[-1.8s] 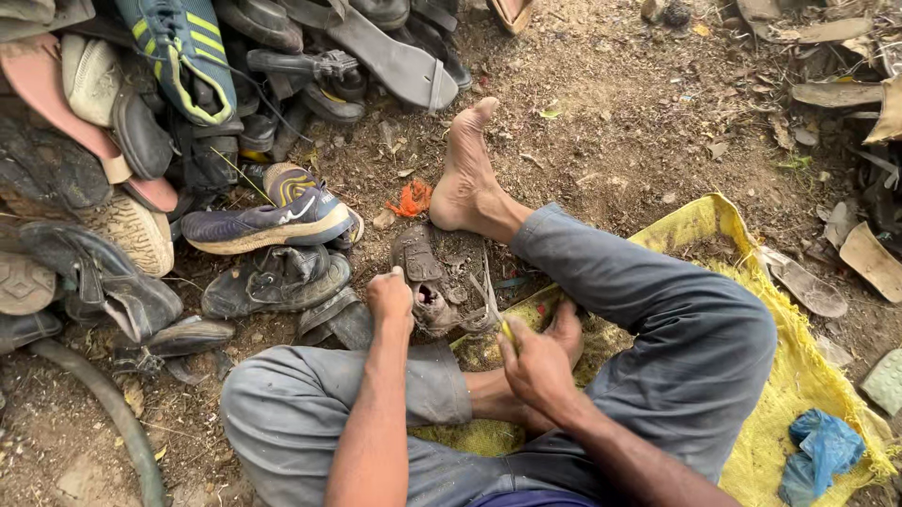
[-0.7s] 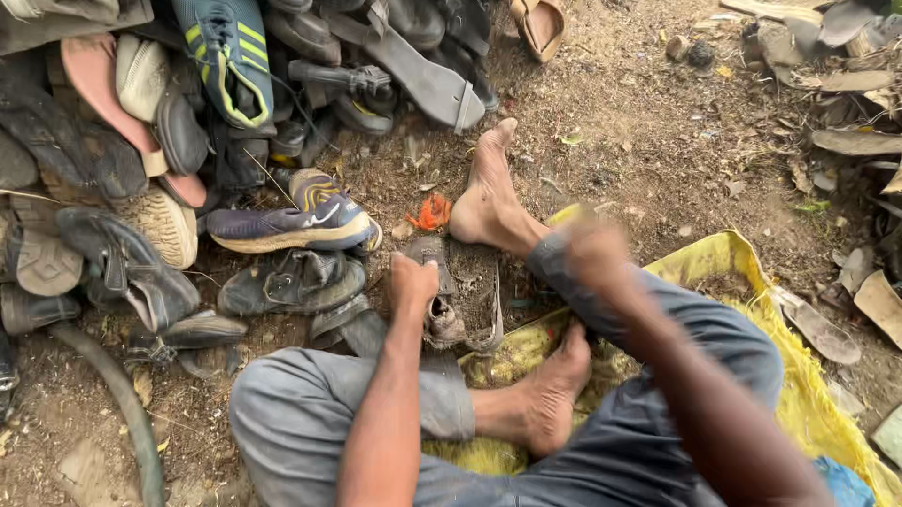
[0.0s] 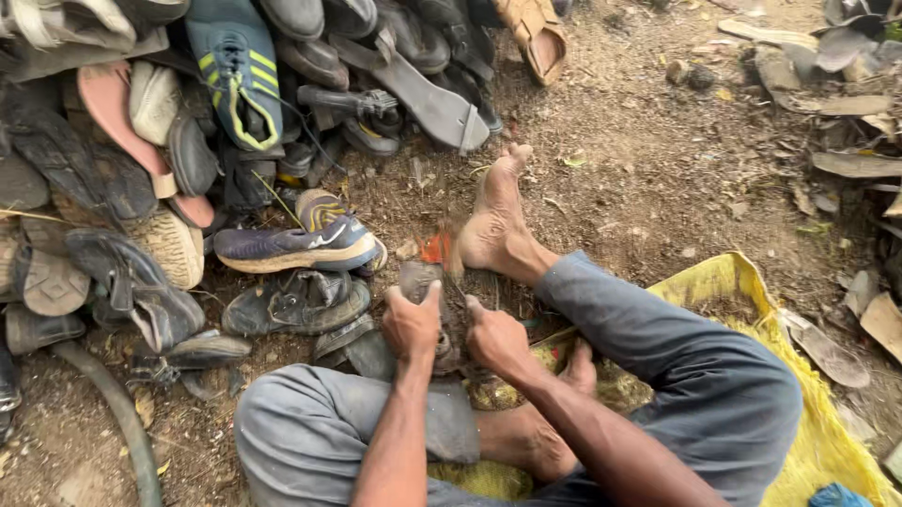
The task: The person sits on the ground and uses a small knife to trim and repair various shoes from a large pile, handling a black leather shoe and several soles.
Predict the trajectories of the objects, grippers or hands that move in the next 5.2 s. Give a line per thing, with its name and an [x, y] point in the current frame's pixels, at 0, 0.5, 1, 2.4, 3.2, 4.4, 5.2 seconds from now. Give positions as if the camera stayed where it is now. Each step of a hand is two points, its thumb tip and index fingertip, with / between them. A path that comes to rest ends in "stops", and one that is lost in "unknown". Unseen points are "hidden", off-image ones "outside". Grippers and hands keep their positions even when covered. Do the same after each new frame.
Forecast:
yellow-handled knife: [462, 296] [465, 323] [458, 321] [475, 367] [476, 352] [493, 323] [505, 333]
worn brown shoe: [430, 303] [422, 311] [416, 319] [401, 338] [334, 308] hidden hidden
left hand: [438, 281]/[407, 287] [425, 295]/[394, 304] [408, 304]/[380, 323] [389, 326]/[364, 342] [318, 303]/[298, 320] [461, 321]/[444, 300] [412, 281]/[389, 285]
right hand: [476, 315]/[470, 302] [475, 345]/[462, 321] [482, 350]/[470, 326] [496, 391]/[485, 372] [494, 380]/[479, 350] [509, 332]/[496, 321] [523, 350]/[506, 330]

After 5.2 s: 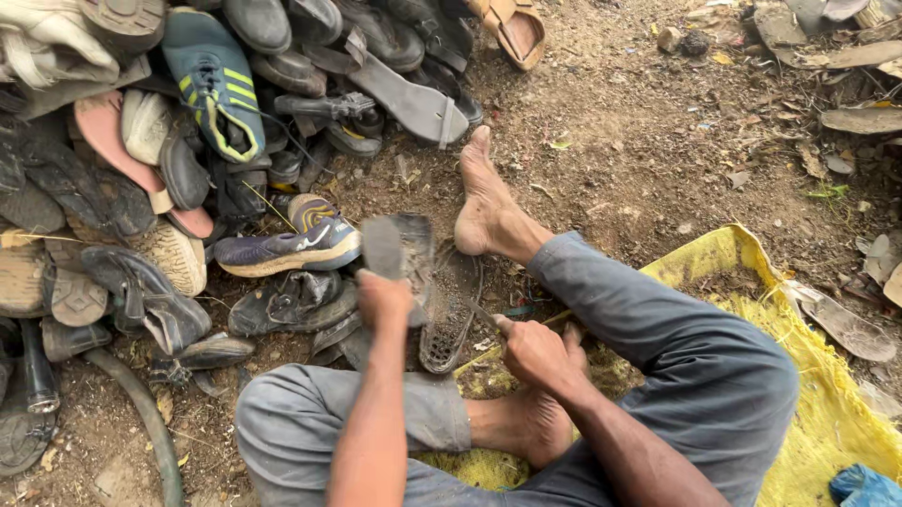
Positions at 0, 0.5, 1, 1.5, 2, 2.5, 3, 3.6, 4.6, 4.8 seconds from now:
yellow-handled knife: [496, 321] [503, 308] [504, 290] [494, 294] [475, 293] [485, 293] [492, 295] [457, 271] [787, 49] [612, 195]
brown grid-patterned sole: [450, 307] [423, 281] [396, 255] [300, 368] outside hidden hidden hidden hidden hidden
black strapped sandal: [204, 355] [204, 355] [204, 355] [204, 355] [204, 355] [148, 354] [417, 295] [430, 275] [442, 287] [455, 278]
left hand: [405, 276]/[384, 281] [525, 180]/[498, 149] [371, 262]/[357, 273] [311, 400]/[271, 370] [142, 411]/[113, 407] [133, 344]/[138, 330] [391, 217]/[383, 212] [438, 308]/[419, 301] [441, 321]/[432, 304] [443, 305]/[440, 300]
right hand: [513, 337]/[498, 318] [502, 322]/[495, 308] [514, 306]/[511, 286] [501, 307]/[498, 288] [487, 305]/[483, 287] [498, 308]/[493, 289] [500, 309]/[500, 289] [456, 293]/[461, 283] [602, 109]/[605, 111] [578, 230]/[581, 233]

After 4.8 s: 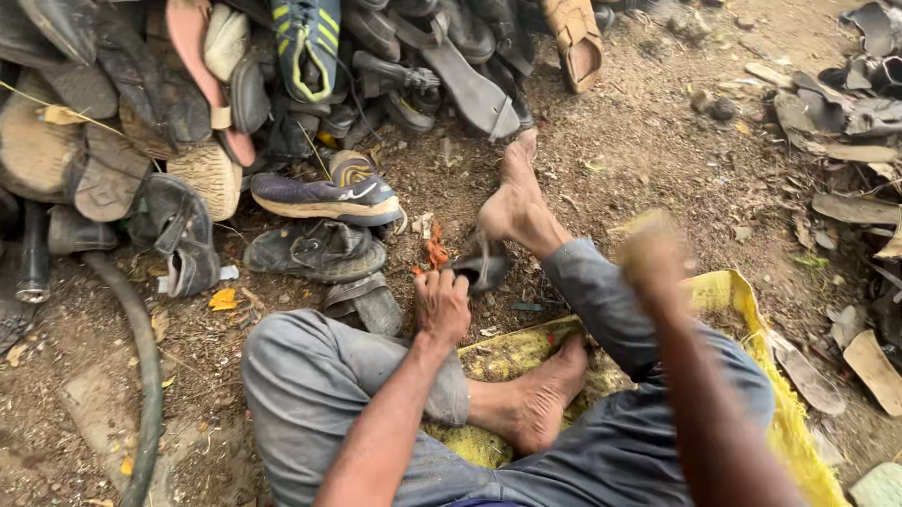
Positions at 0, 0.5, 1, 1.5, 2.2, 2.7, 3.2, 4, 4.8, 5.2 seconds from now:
yellow-handled knife: [645, 223] [484, 275] [481, 279] [476, 304] [474, 322] [495, 355] [562, 300] [550, 304] [499, 291] [500, 320]
black strapped sandal: [476, 270] [475, 258] [475, 257] [474, 261] [477, 269] [498, 305] [514, 309] [490, 274] [479, 256] [483, 251]
left hand: [463, 292]/[461, 287] [467, 268]/[464, 279] [474, 273]/[467, 271] [471, 271]/[463, 264] [490, 289]/[483, 291] [497, 328]/[484, 340] [518, 351]/[520, 352] [496, 286]/[500, 289] [498, 276]/[482, 286] [504, 273]/[492, 286]
right hand: [608, 247]/[608, 252] [492, 287]/[497, 292] [488, 296]/[494, 303] [476, 311]/[476, 323] [472, 326]/[476, 333] [495, 357]/[497, 356] [566, 310]/[567, 315] [550, 314]/[554, 318] [499, 295]/[505, 304] [498, 335]/[505, 338]

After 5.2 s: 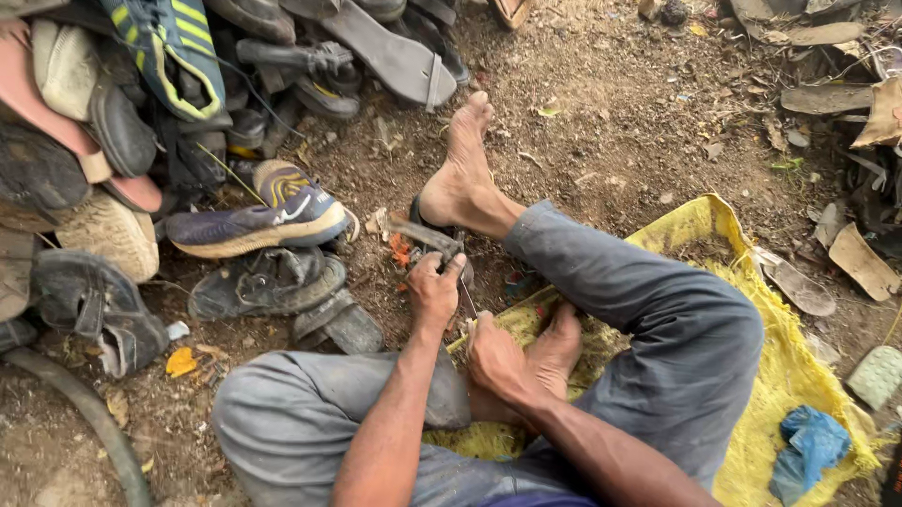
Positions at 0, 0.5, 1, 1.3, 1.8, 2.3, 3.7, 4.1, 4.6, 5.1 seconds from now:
yellow-handled knife: [471, 310] [462, 295] [458, 293] [455, 291] [472, 300] [465, 283] [432, 314] [468, 294] [463, 291] [463, 324]
black strapped sandal: [434, 242] [441, 252] [439, 240] [443, 238] [439, 259] [436, 252] [406, 229] [425, 255] [425, 264] [432, 265]
left hand: [462, 261]/[453, 277] [447, 246]/[452, 249] [428, 222]/[436, 230] [439, 217]/[447, 220] [460, 279]/[459, 278] [453, 259]/[450, 259] [421, 248]/[414, 245] [453, 273]/[444, 276] [460, 273]/[451, 276] [463, 273]/[466, 275]
right hand: [471, 326]/[480, 327] [459, 304]/[465, 308] [440, 293]/[445, 298] [449, 300]/[442, 315] [467, 300]/[471, 312] [468, 290]/[475, 307] [435, 323]/[435, 330] [464, 296]/[462, 308] [460, 296]/[467, 310] [463, 326]/[468, 340]

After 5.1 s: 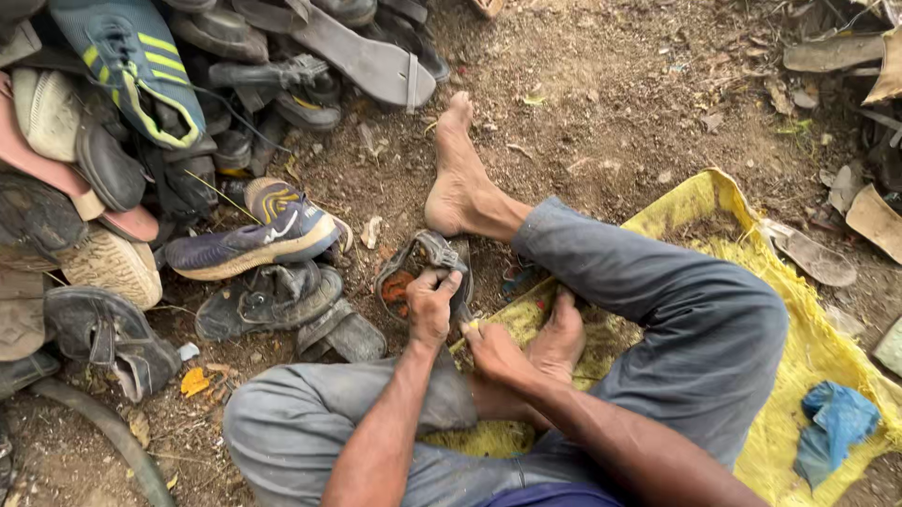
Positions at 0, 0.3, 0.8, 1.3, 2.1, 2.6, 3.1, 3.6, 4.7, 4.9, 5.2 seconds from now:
yellow-handled knife: [467, 325] [465, 346] [461, 239] [462, 281] [426, 297] [425, 305] [458, 321] [406, 309] [834, 26] [674, 135] [530, 232]
black strapped sandal: [427, 270] [435, 278] [386, 278] [393, 270] [377, 304] [368, 326] [363, 332] [364, 329] hidden hidden hidden
black sandal sole: hidden hidden [436, 268] [424, 284] [424, 284] [424, 284] [424, 284] [424, 284] [424, 284] [425, 282] [389, 308]
left hand: [458, 275]/[462, 277] [422, 275]/[432, 274] [423, 279]/[416, 289] [414, 277]/[415, 296] [394, 292]/[400, 323] [383, 320]/[364, 313] [360, 325]/[378, 338] [355, 326]/[383, 336] [465, 333]/[452, 339] [407, 288]/[418, 298] [367, 327]/[385, 333]
right hand: [467, 327]/[473, 341] [467, 356]/[471, 366] [458, 245]/[471, 237] [478, 289]/[472, 275] [438, 311]/[427, 302] [439, 322]/[435, 321] [475, 348]/[463, 330] [430, 364]/[417, 316] [500, 198]/[512, 165] [497, 188]/[508, 169] [516, 250]/[522, 243]

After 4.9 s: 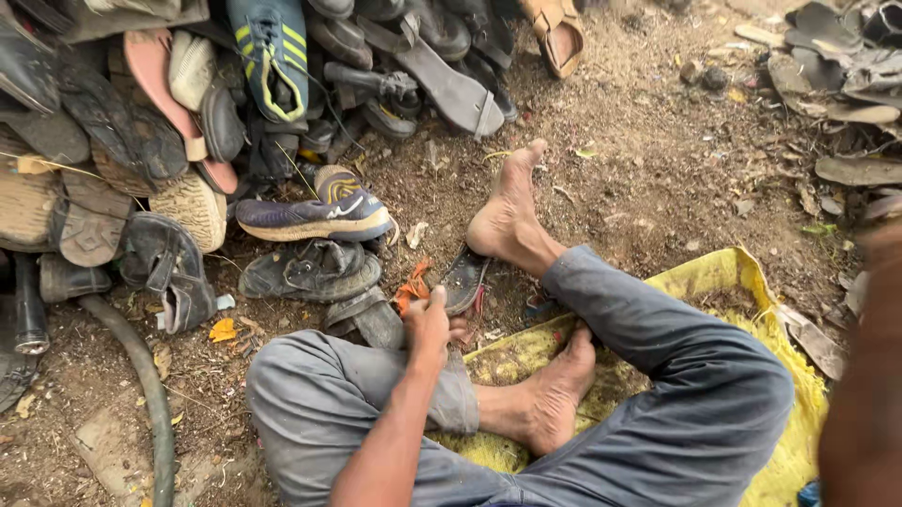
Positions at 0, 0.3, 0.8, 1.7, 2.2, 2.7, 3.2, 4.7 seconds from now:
yellow-handled knife: [711, 195] [564, 258] [532, 271] [541, 279] [510, 301] [481, 306] [461, 299] [480, 331]
black sandal sole: [461, 282] [427, 294] [196, 325] hidden hidden hidden hidden hidden
black leather shoe: [310, 270] [310, 270] [310, 270] [421, 268] [465, 274] [457, 275] [453, 281] [464, 291]
left hand: [439, 288]/[445, 300] [397, 312]/[410, 323] [229, 313]/[211, 306] [455, 327]/[437, 315] [474, 316]/[455, 294] [464, 313]/[452, 311] [448, 309]/[445, 313] [480, 326]/[461, 317]
right hand: [541, 215]/[554, 201] [549, 272]/[555, 266] [521, 295]/[524, 284] [530, 304]/[534, 288] [513, 317]/[508, 315] [492, 324]/[500, 320] [474, 317]/[482, 313] [479, 339]/[487, 343]

